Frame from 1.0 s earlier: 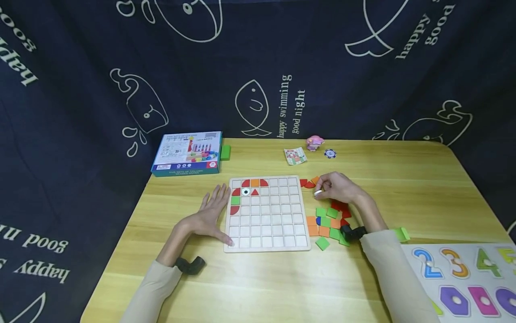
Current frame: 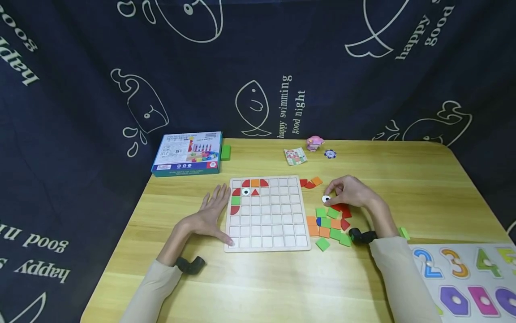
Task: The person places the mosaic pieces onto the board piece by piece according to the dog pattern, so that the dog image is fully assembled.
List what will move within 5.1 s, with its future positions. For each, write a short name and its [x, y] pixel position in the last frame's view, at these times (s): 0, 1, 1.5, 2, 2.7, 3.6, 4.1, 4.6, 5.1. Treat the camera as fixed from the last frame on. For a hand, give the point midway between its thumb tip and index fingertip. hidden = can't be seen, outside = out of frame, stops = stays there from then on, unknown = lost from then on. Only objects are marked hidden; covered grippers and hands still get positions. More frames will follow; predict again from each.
white eye tile: [327, 198] [265, 191] stops
red quarter-circle tile: [310, 186] [310, 186] [310, 186] [310, 186] [311, 186] [315, 196] stops
right hand: [329, 199] [269, 192] [268, 192] [301, 179] [316, 187] [307, 186] [311, 186] [317, 184] [310, 184]

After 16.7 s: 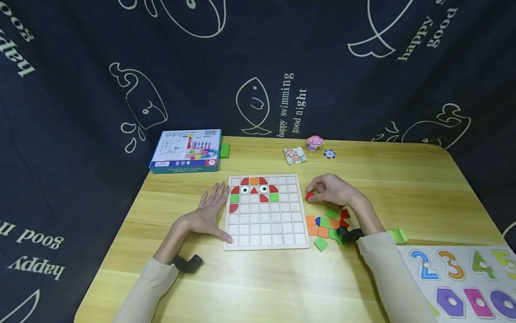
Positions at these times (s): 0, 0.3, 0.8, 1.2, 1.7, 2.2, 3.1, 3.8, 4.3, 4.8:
red quarter-circle tile: [310, 196] [271, 207] [266, 207] stops
red quarter-circle tile: hidden [342, 203] [342, 203] [342, 203] [342, 203] [342, 203] [342, 203] [331, 196] [328, 193] [272, 195]
teal quarter-circle tile: hidden [340, 194] [340, 194] [340, 194] [340, 194] [340, 194] [340, 194] [330, 185] stops
right hand: [310, 198] [275, 207] [268, 208] [266, 207] [267, 206] [270, 204] [350, 193] [338, 195] [334, 194] [278, 198]

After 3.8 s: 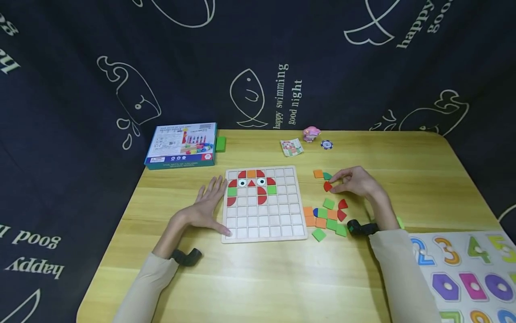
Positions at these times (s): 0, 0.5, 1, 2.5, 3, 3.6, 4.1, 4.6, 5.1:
red quarter-circle tile: [328, 187] [326, 184] [268, 187] [242, 192] stops
red quarter-circle tile: [343, 205] [343, 205] [343, 205] [343, 205] [343, 205] [336, 204] [340, 191] [338, 190] [333, 187]
right hand: [335, 186] [332, 185] [275, 191] [279, 180] [348, 204] [340, 205] [348, 189] [339, 192] [338, 187]

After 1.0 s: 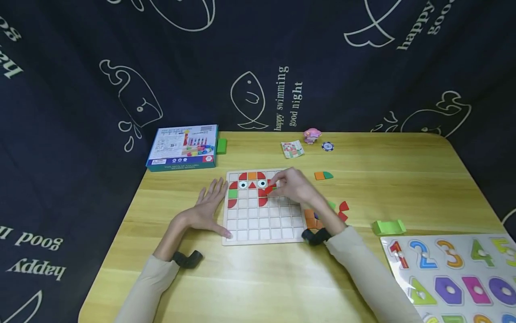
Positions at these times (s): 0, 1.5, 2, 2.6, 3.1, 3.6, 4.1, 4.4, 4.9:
red quarter-circle tile: [268, 189] [243, 194] stops
red quarter-circle tile: [343, 206] [343, 206] [343, 206] [336, 206] [341, 193] [339, 192] [334, 188] [332, 182] [243, 201]
right hand: [275, 193] [279, 182] [349, 206] [341, 207] [349, 191] [340, 194] [338, 189] [334, 186] [250, 206]

